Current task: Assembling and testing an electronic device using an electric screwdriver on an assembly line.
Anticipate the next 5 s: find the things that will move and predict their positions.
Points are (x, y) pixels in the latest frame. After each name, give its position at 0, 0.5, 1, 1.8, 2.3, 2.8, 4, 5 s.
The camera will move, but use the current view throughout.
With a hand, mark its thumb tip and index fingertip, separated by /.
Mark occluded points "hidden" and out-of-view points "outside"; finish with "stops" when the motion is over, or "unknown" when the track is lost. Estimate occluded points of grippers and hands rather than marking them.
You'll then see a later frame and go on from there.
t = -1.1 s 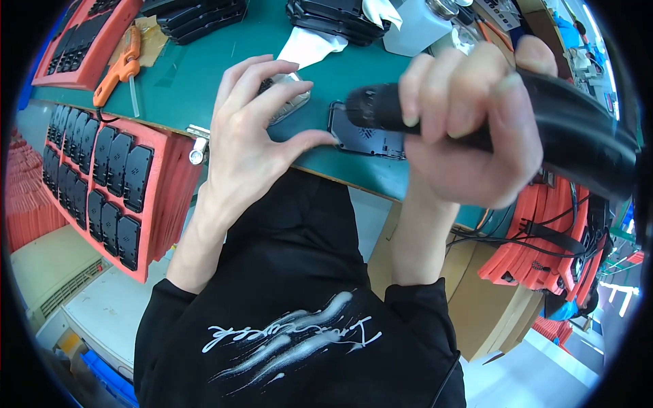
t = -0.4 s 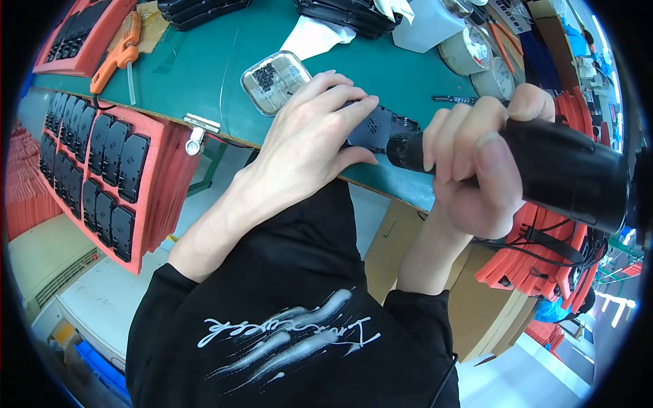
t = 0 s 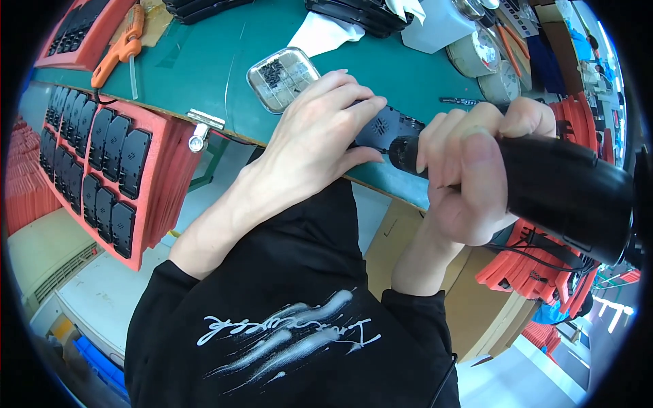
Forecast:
black electric screwdriver: (515, 178) (544, 158) (439, 38) (481, 145) (514, 157) (554, 145) (544, 129) (455, 65)
left hand: (367, 154)/(382, 102) (359, 159)/(354, 115) (296, 135)/(279, 120) (303, 122)/(297, 111) (326, 137)/(316, 92) (372, 158)/(376, 95) (368, 156)/(365, 118) (281, 104)/(271, 91)
right hand: (470, 126)/(500, 105) (577, 157)/(589, 76) outside (575, 173)/(581, 80) (564, 176)/(582, 108) (551, 111)/(556, 99) (570, 111)/(575, 75) (481, 34)/outside

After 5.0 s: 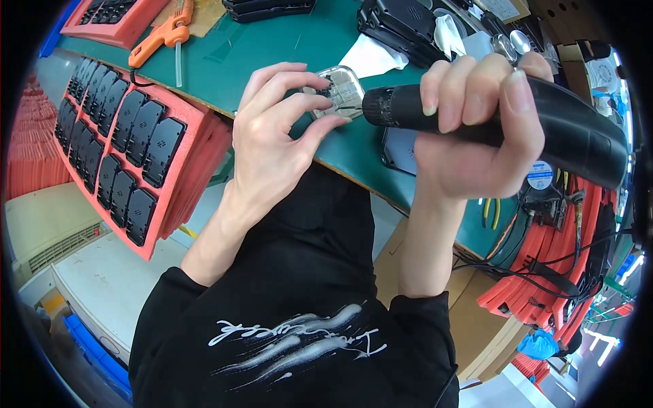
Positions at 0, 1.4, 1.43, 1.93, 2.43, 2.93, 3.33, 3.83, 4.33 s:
black electric screwdriver: (500, 117) (542, 204) (541, 205) (538, 208) (537, 210) (536, 212) (536, 212) (555, 211) (547, 209)
left hand: (329, 118)/(322, 104) (378, 151)/(383, 126) (382, 151)/(386, 130) (389, 155)/(392, 147) (386, 152)/(390, 146) (388, 156)/(392, 149) (389, 156)/(391, 149) (399, 178)/(413, 123) (403, 175)/(414, 128)
right hand: (523, 96)/(525, 48) (585, 219)/(598, 177) (585, 224)/(598, 182) (579, 232)/(595, 185) (574, 231)/(591, 185) (573, 236)/(593, 189) (570, 237)/(593, 192) (563, 196)/(575, 164) (546, 188)/(558, 167)

